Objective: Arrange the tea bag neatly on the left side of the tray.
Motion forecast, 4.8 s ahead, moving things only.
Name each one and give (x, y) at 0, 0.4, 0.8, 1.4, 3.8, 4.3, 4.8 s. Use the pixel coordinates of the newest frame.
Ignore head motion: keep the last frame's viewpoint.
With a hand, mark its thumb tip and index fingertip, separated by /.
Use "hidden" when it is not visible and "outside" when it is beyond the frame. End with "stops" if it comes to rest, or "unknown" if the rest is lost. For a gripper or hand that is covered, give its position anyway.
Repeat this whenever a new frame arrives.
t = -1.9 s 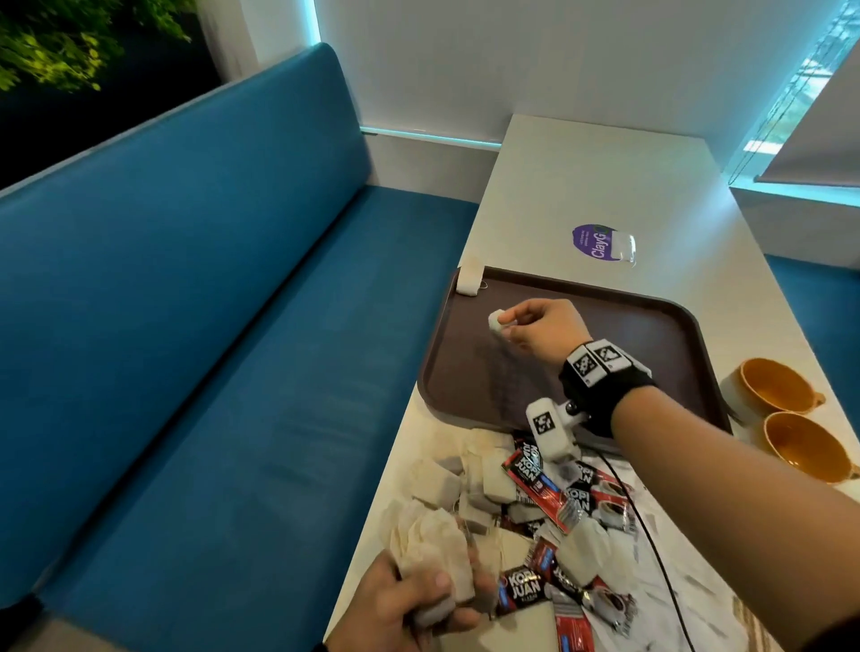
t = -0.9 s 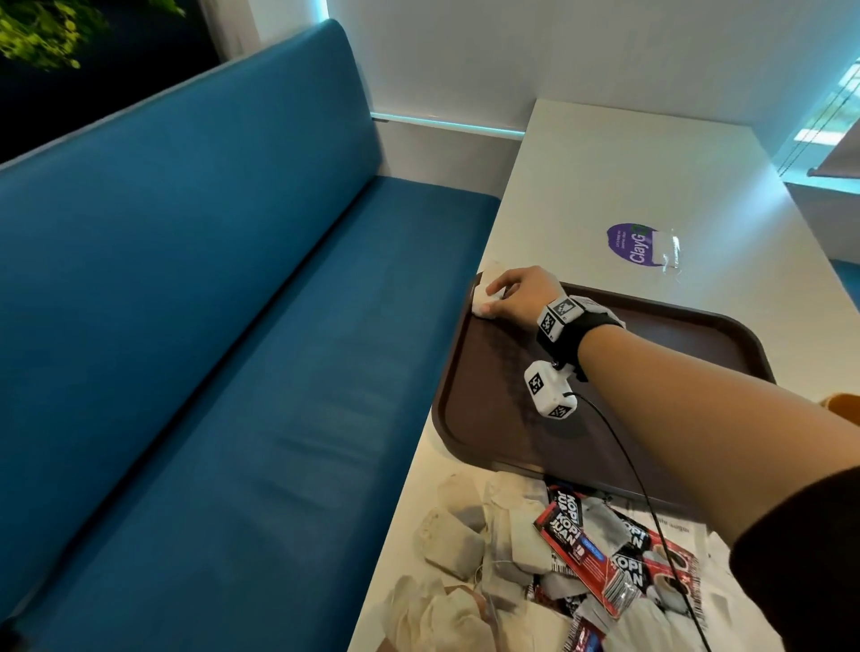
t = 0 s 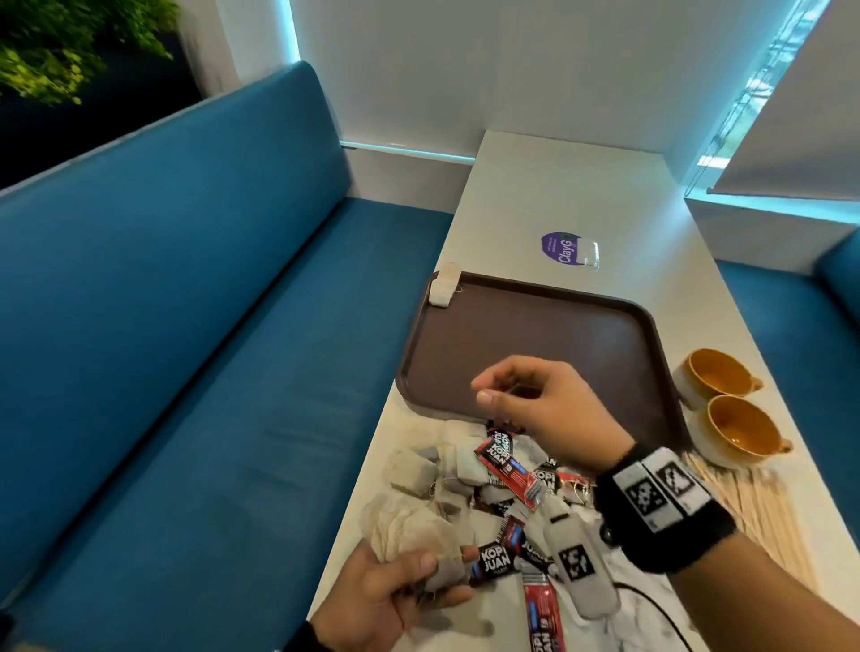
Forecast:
white tea bag: hidden hidden hidden (465, 547) hidden (439, 303) (439, 303)
left hand: (445, 591)/(447, 521) (451, 576)/(451, 520) (461, 584)/(455, 538) (459, 585)/(460, 538) unknown
right hand: (481, 397)/(478, 391) (455, 547)/(456, 537) (464, 562)/(466, 556) (475, 536)/(481, 525) unknown

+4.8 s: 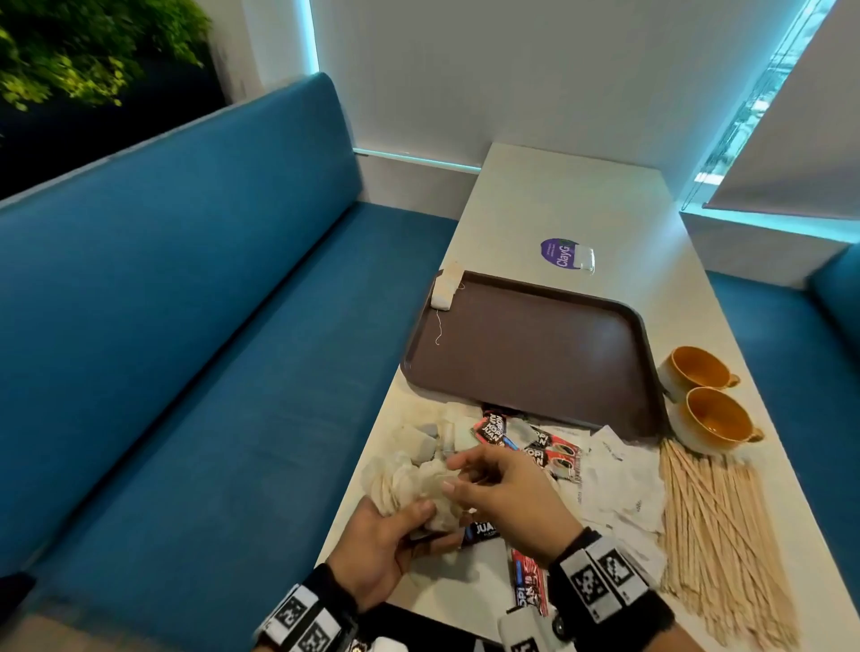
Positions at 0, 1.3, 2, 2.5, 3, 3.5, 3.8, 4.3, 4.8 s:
white tea bag: hidden (444, 487) (458, 318) (442, 306) stops
left hand: (440, 510)/(443, 475) (446, 512)/(445, 473) (441, 509)/(454, 507) unknown
right hand: (446, 488)/(449, 472) (448, 511)/(443, 487) (464, 333)/(460, 315) (444, 316)/(441, 302) (449, 301)/(449, 294) (468, 436)/(459, 433) (440, 494)/(441, 484) (460, 483)/(471, 465) (461, 480)/(461, 473)

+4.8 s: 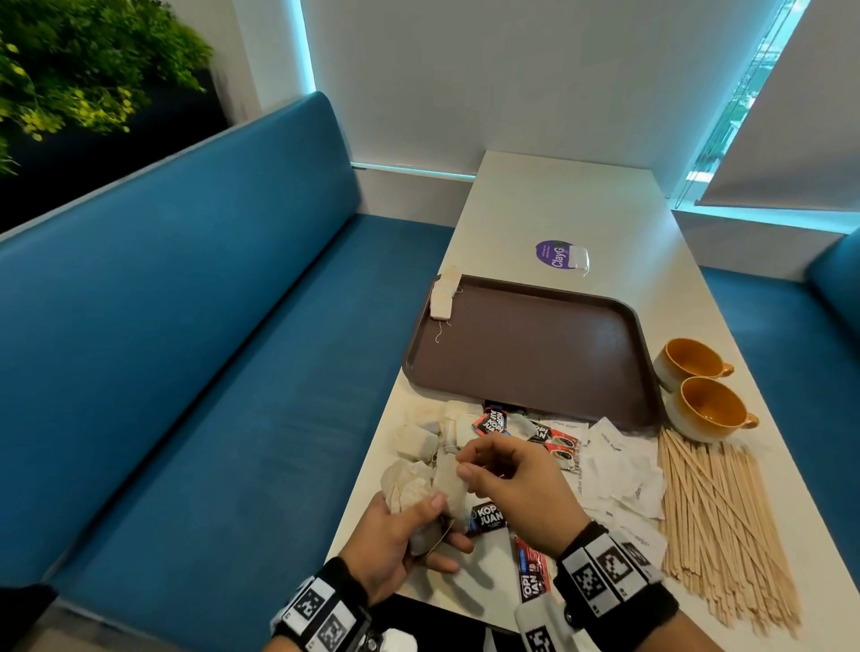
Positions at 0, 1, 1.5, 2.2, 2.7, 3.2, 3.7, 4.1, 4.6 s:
white tea bag: (450, 481) (447, 314) (439, 319) stops
white tea bag: hidden hidden hidden hidden hidden hidden (450, 481) (447, 469) (457, 343)
left hand: (449, 499)/(453, 484) (432, 528)/(450, 487) unknown
right hand: (462, 470)/(462, 463) (454, 323)/(449, 308) (445, 324)/(445, 315) (450, 331)/(447, 325) (442, 471)/(447, 455) (451, 486)/(454, 487) (453, 462)/(468, 456) (457, 489)/(453, 474) (461, 356)/(464, 344)

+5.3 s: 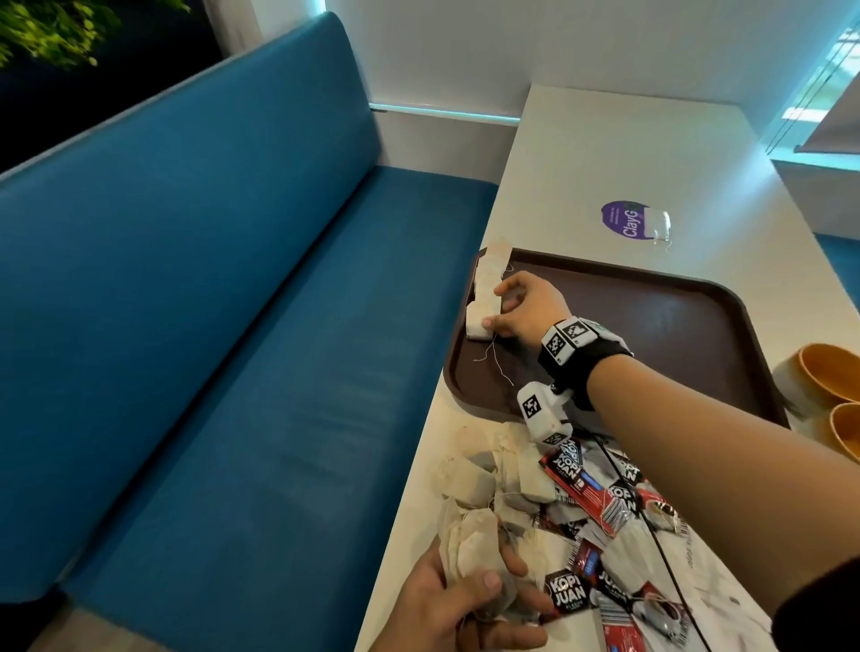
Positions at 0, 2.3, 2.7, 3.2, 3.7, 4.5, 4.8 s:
bunch of tea bags: (472, 551) (473, 552) (482, 546) (485, 579) (470, 567) (462, 555) (469, 562)
white tea bag: hidden hidden hidden hidden (534, 582) (523, 393) (483, 334)
left hand: (509, 581)/(517, 565) (515, 639)/(526, 585) (511, 590)/(524, 563) (532, 611)/(538, 569) (510, 580)/(521, 553) (509, 580)/(504, 534) (493, 633)/(509, 533)
right hand: (482, 327)/(496, 299) (533, 277)/(532, 269) (540, 514)/(535, 492) (532, 601)/(538, 566) (552, 564)/(570, 558) (532, 415)/(534, 395) (491, 345)/(491, 333)

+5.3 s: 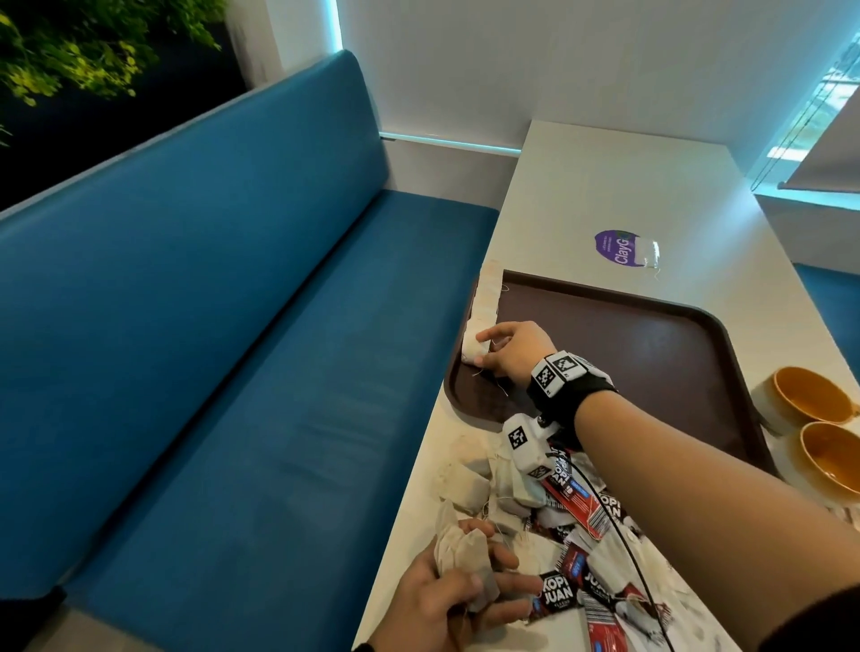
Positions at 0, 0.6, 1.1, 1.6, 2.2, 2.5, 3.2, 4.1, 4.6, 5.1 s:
white tea bag: hidden hidden (520, 574) (514, 556) (525, 434) (490, 372) (473, 364) (480, 379) stops
white tea bag: hidden hidden hidden hidden hidden hidden hidden (498, 552) (522, 573) (527, 548)
left hand: (489, 601)/(509, 541) (506, 584)/(515, 555) (523, 599)/(522, 585) (516, 594)/(517, 566) (486, 580)/(494, 535) (491, 568)/(500, 551) (495, 575)/(496, 537) (491, 560)/(497, 537) (492, 568)/(509, 557) (489, 585)/(497, 548)
right hand: (472, 360)/(477, 344) (490, 540)/(488, 523) (534, 540)/(534, 547) (512, 577)/(508, 562) (527, 458)/(526, 430) (491, 383)/(490, 359) (466, 371)/(484, 353) (528, 558)/(523, 548) (541, 577)/(534, 555) (539, 572)/(530, 535)

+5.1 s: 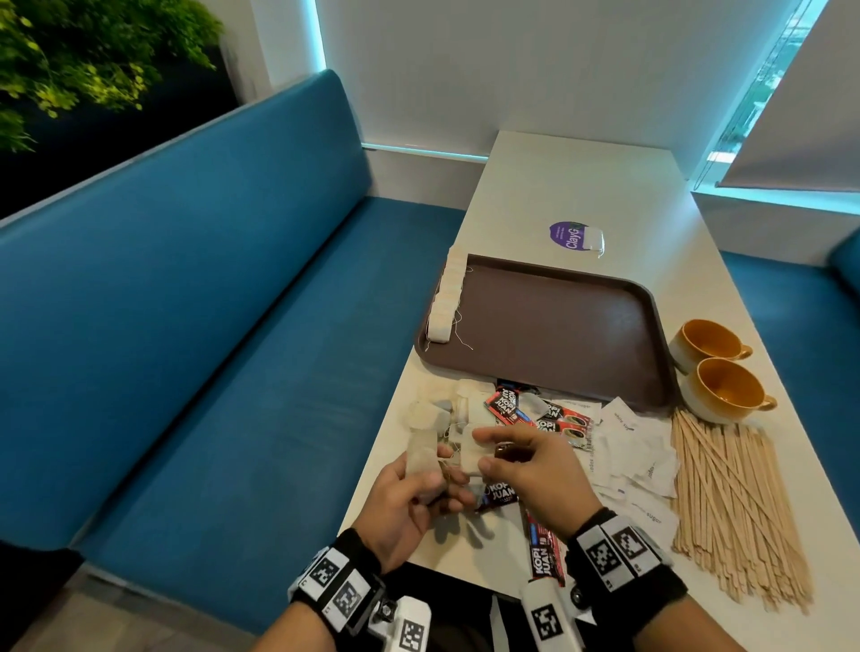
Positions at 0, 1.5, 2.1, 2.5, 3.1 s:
white tea bag: (474, 449) (437, 341) stops
left hand: (444, 475)/(453, 457) (447, 474)/(454, 448) (442, 464)/(459, 452) (456, 472)/(471, 459) (436, 476)/(459, 470)
right hand: (483, 467)/(476, 438) (432, 351)/(434, 336) (450, 356)/(450, 351) (465, 460)/(464, 456) (501, 462)/(494, 451)

